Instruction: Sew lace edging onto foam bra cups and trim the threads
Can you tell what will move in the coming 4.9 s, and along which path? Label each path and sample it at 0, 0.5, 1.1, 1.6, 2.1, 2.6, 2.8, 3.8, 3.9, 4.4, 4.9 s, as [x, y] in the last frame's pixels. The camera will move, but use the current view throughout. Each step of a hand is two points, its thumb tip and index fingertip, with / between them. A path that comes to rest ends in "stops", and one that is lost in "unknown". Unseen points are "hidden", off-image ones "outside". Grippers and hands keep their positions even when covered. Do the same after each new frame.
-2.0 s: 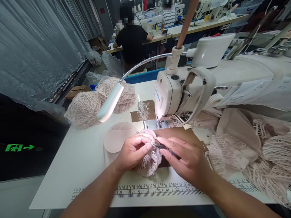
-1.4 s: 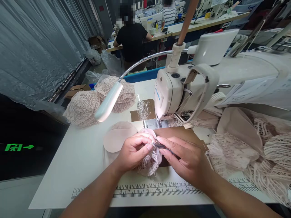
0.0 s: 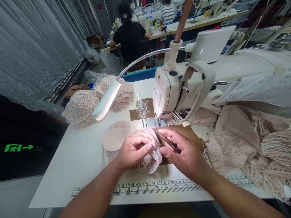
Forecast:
black thread snips: [169, 142] [166, 148] [167, 144] [164, 147] [164, 146] [161, 144] [160, 141] [167, 145] [167, 144] [167, 143] [165, 147]
right hand: [161, 146]/[158, 136] [160, 146]/[160, 150] [159, 143]/[164, 148] [162, 147]/[157, 136] [162, 146]/[157, 134] [161, 145]/[157, 133] [162, 142]/[159, 131] [160, 144]/[163, 150] [160, 142]/[163, 150] [164, 146]/[157, 134] [163, 146]/[156, 133]

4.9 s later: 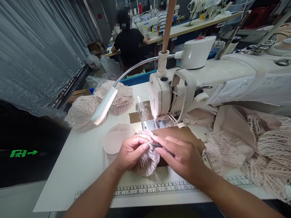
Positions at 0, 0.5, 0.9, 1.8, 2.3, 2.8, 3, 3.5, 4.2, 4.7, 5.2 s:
lace-covered pink bra cup: [147, 157] [150, 162] [147, 157] [148, 157] [148, 156] [146, 155] [147, 155] [149, 156] [149, 156] [149, 160] [151, 160]
black thread snips: [163, 148] [154, 151] [163, 149] [160, 148] [159, 148] [159, 148] [157, 146] [158, 146] [157, 145] [157, 154] [163, 148]
left hand: [148, 146]/[152, 147] [153, 149]/[156, 152] [148, 146]/[151, 147] [148, 147]/[153, 147] [148, 146]/[153, 146] [147, 144]/[151, 144] [147, 145]/[151, 145] [148, 147]/[153, 146] [148, 146]/[154, 145] [152, 149]/[157, 151] [152, 151]/[156, 152]
right hand: [160, 147]/[153, 135] [157, 154]/[149, 142] [161, 148]/[154, 137] [159, 150]/[153, 138] [160, 149]/[154, 137] [160, 149]/[154, 136] [160, 148]/[154, 137] [160, 148]/[155, 137] [161, 149]/[155, 137] [157, 156]/[150, 142] [156, 149]/[159, 155]

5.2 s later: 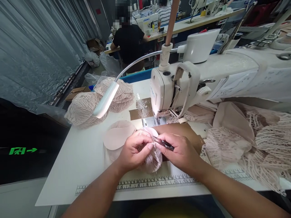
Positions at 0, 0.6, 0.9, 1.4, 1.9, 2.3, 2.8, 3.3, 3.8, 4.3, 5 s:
lace-covered pink bra cup: [152, 155] [152, 154] [150, 154] [149, 154] [147, 151] [147, 151] [148, 151] [149, 151] [149, 151] [150, 154] [153, 154]
black thread snips: [164, 144] [164, 144] [165, 141] [165, 138] [163, 142] [163, 142] [160, 140] [159, 140] [158, 141] [155, 146] [166, 142]
left hand: [152, 146]/[156, 147] [152, 144]/[154, 147] [152, 144]/[154, 146] [153, 143]/[156, 144] [148, 139]/[150, 140] [148, 139]/[151, 140] [149, 139]/[152, 140] [149, 140]/[152, 139] [149, 141]/[154, 141] [152, 142]/[156, 145] [152, 145]/[156, 146]
right hand: [157, 144]/[160, 150] [160, 145]/[164, 149] [157, 140]/[162, 147] [157, 140]/[164, 143] [160, 143]/[155, 131] [161, 142]/[155, 131] [160, 142]/[156, 129] [161, 142]/[157, 132] [161, 143]/[156, 131] [157, 149]/[151, 138] [157, 141]/[163, 151]

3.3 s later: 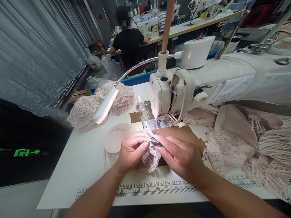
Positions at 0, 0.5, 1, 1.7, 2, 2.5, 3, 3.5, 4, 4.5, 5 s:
lace-covered pink bra cup: [148, 155] [148, 156] [149, 158] [153, 158] [153, 159] [150, 157] [147, 155] [148, 155] stops
black thread snips: [158, 144] [158, 145] [155, 150] [165, 146] [164, 149] [164, 144] [159, 146] [158, 145] [155, 142] [154, 143] [167, 144]
left hand: [148, 144]/[152, 143] [149, 145]/[153, 145] [152, 146]/[156, 149] [152, 149]/[156, 150] [153, 151]/[157, 152] [150, 146]/[151, 149] [148, 143]/[149, 144] [149, 144]/[149, 145] [150, 144]/[149, 149] stops
right hand: [161, 146]/[156, 136] [160, 147]/[155, 135] [157, 153]/[151, 142] [157, 145]/[163, 155] [159, 150]/[161, 154] [159, 143]/[162, 150] [161, 147]/[152, 134] [162, 147]/[153, 134] [162, 145]/[152, 139] [162, 147]/[154, 140] [158, 144]/[163, 151]

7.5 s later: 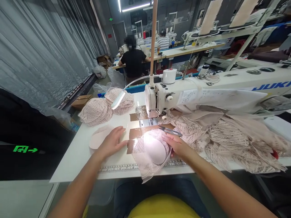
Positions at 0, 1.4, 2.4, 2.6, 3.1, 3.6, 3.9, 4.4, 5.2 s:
lace-covered pink bra cup: [152, 152] [142, 139] [144, 136] [146, 136] [146, 133] [147, 130] [146, 129] [145, 127] [144, 126]
left hand: [129, 142]/[129, 129] [148, 125]/[147, 125] [154, 146]/[154, 142] [151, 140]/[150, 138] [147, 132]/[153, 126] [148, 129]/[152, 124] [146, 128]/[152, 124] [149, 132]/[149, 133] [147, 132]/[147, 135]
right hand: [160, 136]/[159, 143] [164, 141]/[156, 141] [156, 134]/[154, 136] [159, 133]/[158, 136] [160, 131]/[154, 131] [162, 129]/[155, 127] [162, 129]/[155, 128] [159, 132]/[156, 134] [159, 135]/[152, 135]

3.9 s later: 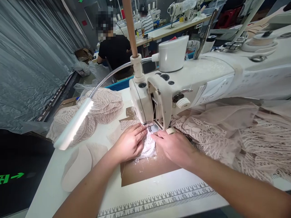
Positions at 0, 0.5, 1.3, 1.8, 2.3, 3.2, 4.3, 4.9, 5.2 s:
lace-covered pink bra cup: [143, 142] [141, 140] [139, 139] [139, 138] [140, 138] [139, 138] [137, 137] [135, 135] [135, 135]
left hand: [142, 142]/[150, 133] [148, 149]/[148, 148] [145, 148]/[145, 152] [146, 146]/[147, 148] [150, 150]/[150, 148] [150, 144]/[152, 137] [148, 145]/[152, 140] [148, 147]/[151, 141] [148, 147]/[149, 142]
right hand: [164, 139]/[155, 138] [162, 145]/[158, 148] [163, 150]/[152, 150] [166, 151]/[155, 152] [166, 151]/[155, 153] [163, 149]/[155, 150] [160, 139]/[152, 138] [161, 136]/[153, 134] [160, 138]/[152, 137]

